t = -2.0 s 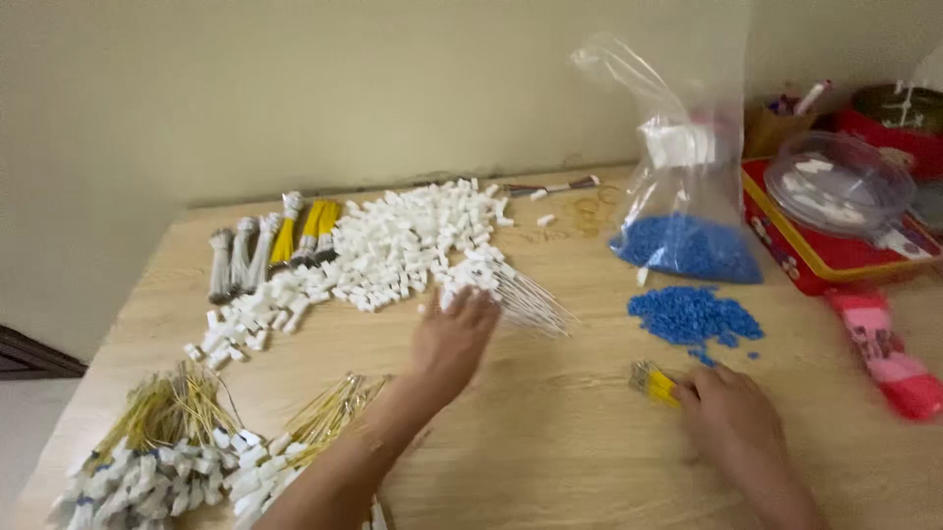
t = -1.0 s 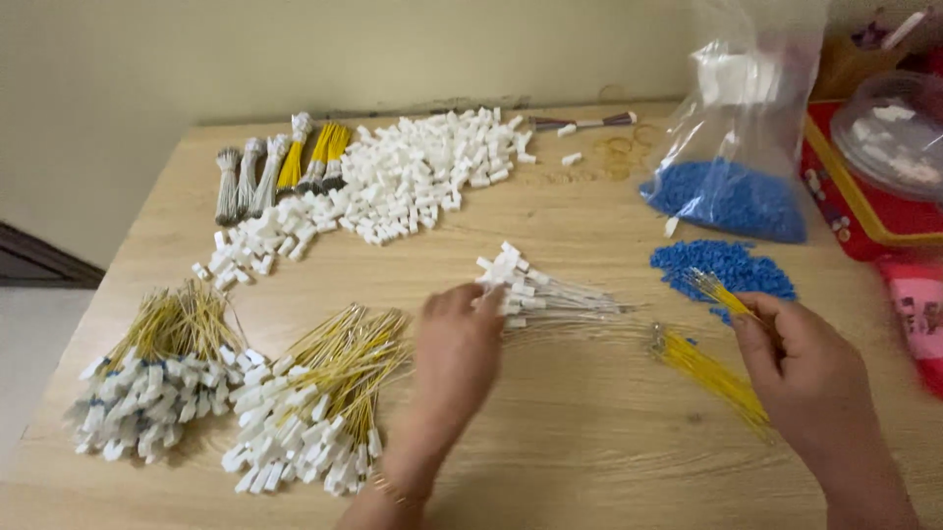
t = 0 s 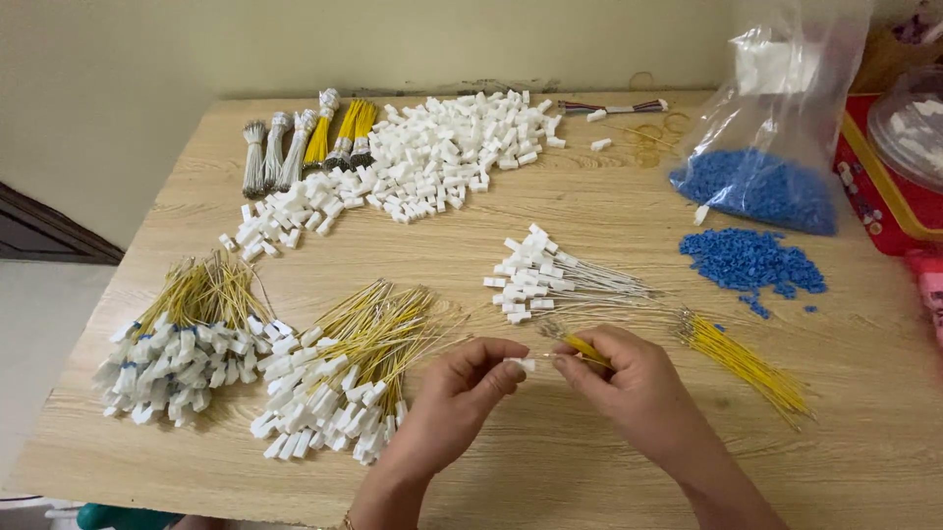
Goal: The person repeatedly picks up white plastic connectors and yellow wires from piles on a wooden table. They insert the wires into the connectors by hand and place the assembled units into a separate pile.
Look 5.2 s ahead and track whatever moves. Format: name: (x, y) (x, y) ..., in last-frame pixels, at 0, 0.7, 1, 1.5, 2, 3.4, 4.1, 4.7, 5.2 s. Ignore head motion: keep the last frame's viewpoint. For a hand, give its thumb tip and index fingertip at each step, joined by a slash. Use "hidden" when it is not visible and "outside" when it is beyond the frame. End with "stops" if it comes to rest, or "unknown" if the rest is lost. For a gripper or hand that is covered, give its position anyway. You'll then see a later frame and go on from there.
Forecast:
small bunch of yellow wires: (581, 347) (571, 358) (568, 355) (559, 353) (617, 308) (585, 342) (576, 349) (647, 292) (610, 330)
white connector with wire: hidden hidden hidden (517, 315) (517, 314) (527, 354) (546, 363) (516, 365) (516, 365)
white connector with wire: hidden hidden hidden hidden hidden (521, 306) (521, 306) (521, 307) (529, 333)
left hand: (515, 370)/(525, 357) (515, 358)/(529, 371) (515, 356)/(530, 373) (523, 364)/(533, 375) (523, 331)/(511, 317) (513, 348)/(528, 342) (534, 358)/(542, 352) (515, 324)/(515, 303) (521, 339)/(513, 331)
right hand: (559, 364)/(559, 357) (555, 374)/(569, 371) (560, 376)/(568, 374) (559, 366)/(570, 368) (605, 325)/(601, 321) (564, 355)/(568, 356) (563, 365)/(571, 363) (634, 308)/(628, 295) (584, 345)/(578, 341)

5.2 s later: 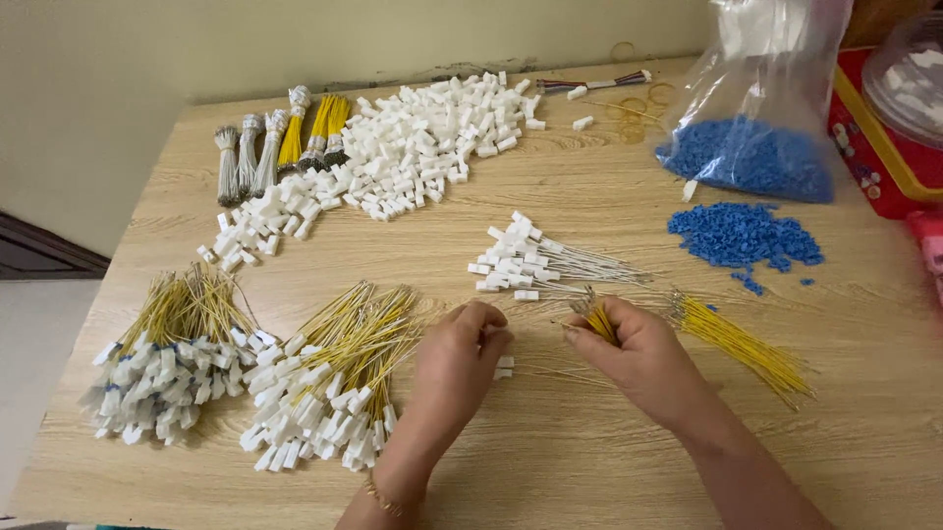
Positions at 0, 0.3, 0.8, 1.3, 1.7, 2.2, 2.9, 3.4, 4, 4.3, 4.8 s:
small bunch of yellow wires: (600, 319) (586, 336) (582, 343) (584, 343) (579, 346) (584, 343) (574, 340) (560, 344) (622, 296) (617, 325) (608, 328)
white connector with wire: (514, 329) (521, 347) (517, 346) (517, 346) (522, 348) (522, 348) (525, 348) (531, 347) hidden hidden hidden
white connector with wire: (526, 296) (526, 296) (526, 296) (526, 296) (526, 296) (526, 296) (526, 296) (526, 296) (536, 313) (541, 322) (549, 336)
left hand: (509, 334)/(500, 326) (517, 344)/(526, 333) (518, 351)/(522, 334) (517, 349)/(521, 335) (524, 352)/(525, 338) (523, 351)/(525, 335) (523, 350)/(524, 336) (524, 350)/(523, 340) (526, 315)/(523, 299) (531, 317)/(524, 295) (543, 343)/(542, 334)
right hand: (573, 336)/(568, 332) (560, 350)/(552, 340) (563, 362)/(570, 360) (569, 360)/(575, 362) (564, 364)/(576, 370) (560, 355)/(558, 342) (553, 352)/(561, 348) (546, 355)/(553, 350) (620, 314)/(616, 284) (589, 337)/(592, 336) (581, 344)/(584, 334)

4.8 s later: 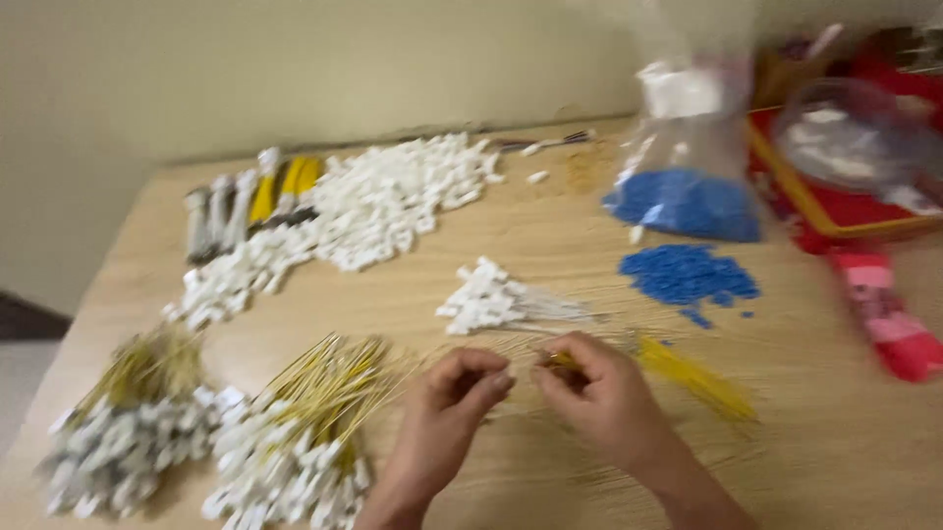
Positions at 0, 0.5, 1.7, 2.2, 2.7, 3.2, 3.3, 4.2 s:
clear bag of blue parts: (682, 158) (682, 158) (682, 158) (680, 138) (607, 132) (621, 141) stops
small bunch of yellow wires: (563, 362) (551, 370) (536, 370) (602, 242) (643, 161) (593, 308) (588, 328) (547, 360)
white connector with wire: (508, 372) (489, 376) (507, 382) hidden hidden hidden hidden hidden
right hand: (539, 378)/(542, 369) (532, 383)/(528, 367) (528, 377)/(532, 376) (702, 159)/(702, 156) (645, 167)/(664, 166) (575, 325)/(577, 325) (574, 347)/(572, 348) (535, 375)/(535, 365)

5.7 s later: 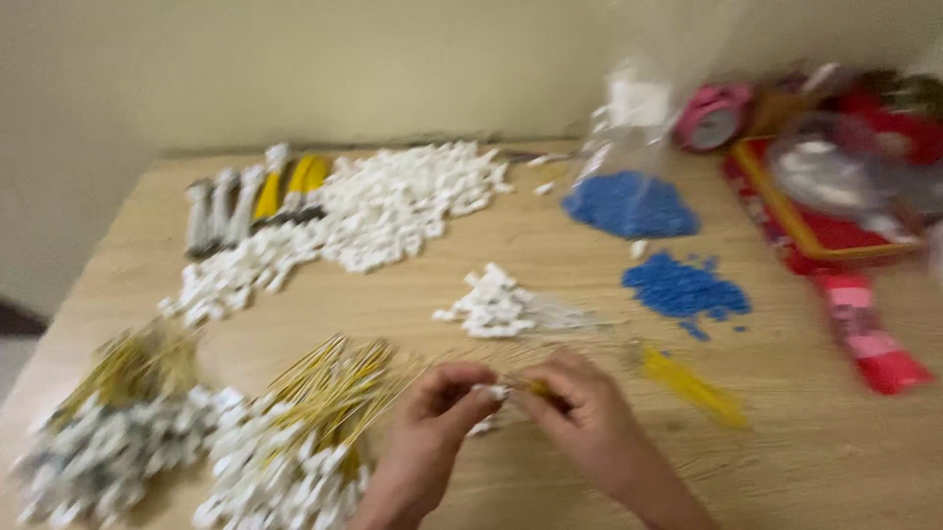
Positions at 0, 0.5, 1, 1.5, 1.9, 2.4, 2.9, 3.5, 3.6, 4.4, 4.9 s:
small bunch of yellow wires: (539, 387) (538, 388) (532, 390) (575, 335) (578, 354) (573, 358) (554, 365) (551, 377) (553, 377) (548, 374) (543, 374)
white connector with wire: hidden hidden hidden (480, 328) (506, 327) (496, 358) (502, 371) (503, 379) stops
left hand: (491, 395)/(490, 380) (486, 395)/(487, 380) (488, 397)/(486, 386) (467, 355)/(464, 334) (501, 330)/(506, 320) (494, 370)/(497, 348) (489, 370)/(503, 364) (489, 373)/(501, 367) stops
right hand: (519, 398)/(522, 387) (526, 401)/(536, 391) (520, 401)/(526, 394) (570, 352)/(569, 351) (563, 364)/(558, 357) (555, 379)/(551, 374) (539, 380)/(540, 367) (533, 393)/(538, 379) (535, 392)/(542, 376) (530, 387)/(538, 374) (533, 392)/(538, 384)

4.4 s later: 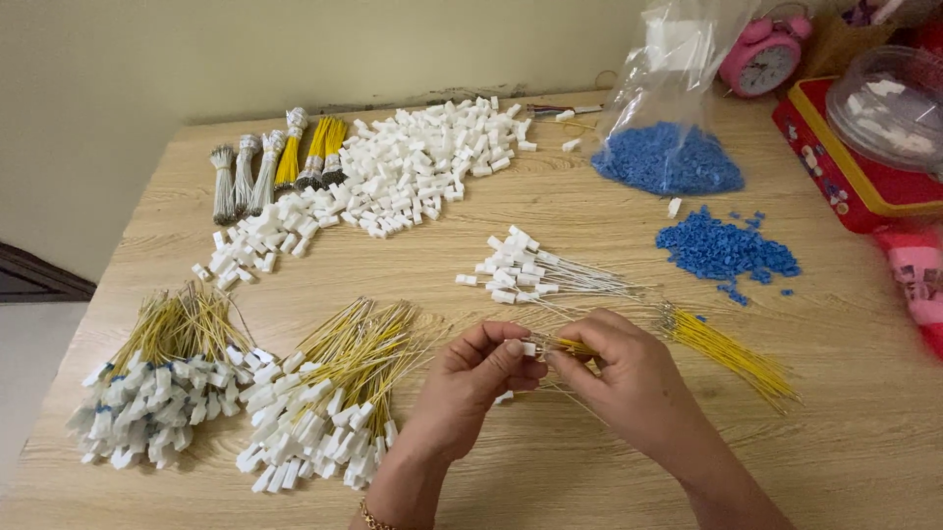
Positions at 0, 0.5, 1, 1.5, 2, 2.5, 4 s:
small bunch of yellow wires: (572, 346) (566, 346) (553, 338) (581, 324) (578, 341) (570, 339) (560, 347)
white connector with wire: (528, 349) (531, 355) (515, 352) (501, 350) hidden hidden hidden
white connector with wire: (466, 280) (466, 280) (466, 280) (468, 283) (517, 334) (524, 345) (533, 356)
left hand: (513, 345)/(523, 336) (515, 347)/(524, 339) (512, 349)/(517, 343) (468, 287)/(457, 282) (510, 342)/(514, 327) (520, 343)/(528, 351) (522, 354)/(531, 347)
right hand: (553, 360)/(561, 346) (555, 365)/(561, 356) (551, 355)/(554, 356) (572, 340)/(566, 330) (553, 356)/(556, 354) (554, 353)/(548, 346) (546, 362)/(550, 353)

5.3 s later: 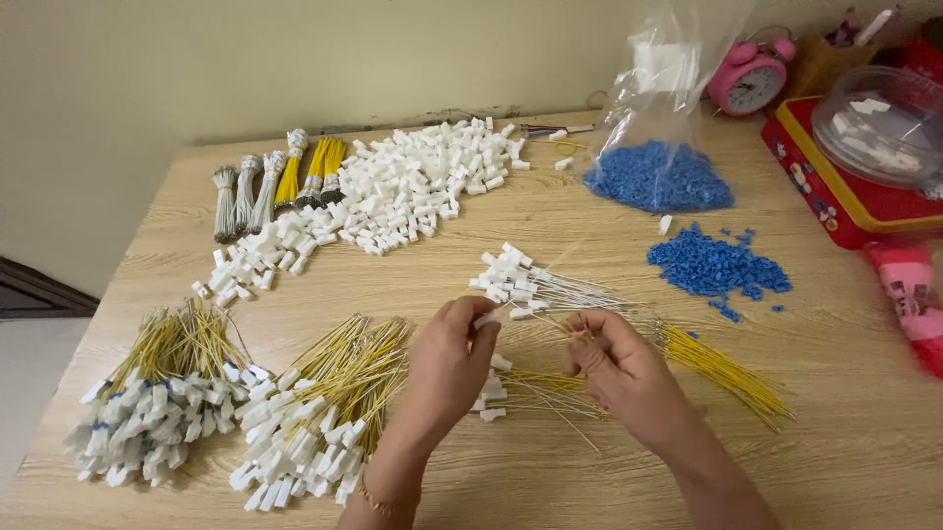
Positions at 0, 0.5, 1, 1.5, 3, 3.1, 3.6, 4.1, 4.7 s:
small bunch of yellow wires: (581, 336) (574, 352) (576, 358) (572, 361) (594, 321) (593, 323) (606, 335) (580, 356) (566, 362)
white connector with wire: (488, 318) (512, 345) (521, 361) (516, 362) (501, 362) (501, 362) (501, 362) hidden hidden
white connector with wire: hidden hidden hidden hidden hidden hidden (499, 307) (518, 354) (526, 363)
left hand: (494, 324)/(490, 312) (505, 347)/(517, 342) (506, 347)/(524, 354) (499, 344)/(524, 352) (497, 337)/(495, 324) (494, 305)/(495, 291) (507, 312)/(499, 301) (513, 357)/(520, 346) (510, 354)/(524, 350)
right hand: (576, 339)/(563, 331) (555, 363)/(552, 357) (549, 369)/(550, 364) (550, 373)/(554, 368) (586, 331)/(571, 317) (584, 337)/(581, 320) (578, 346)/(572, 336) (557, 365)/(549, 350) (550, 372)/(550, 357)

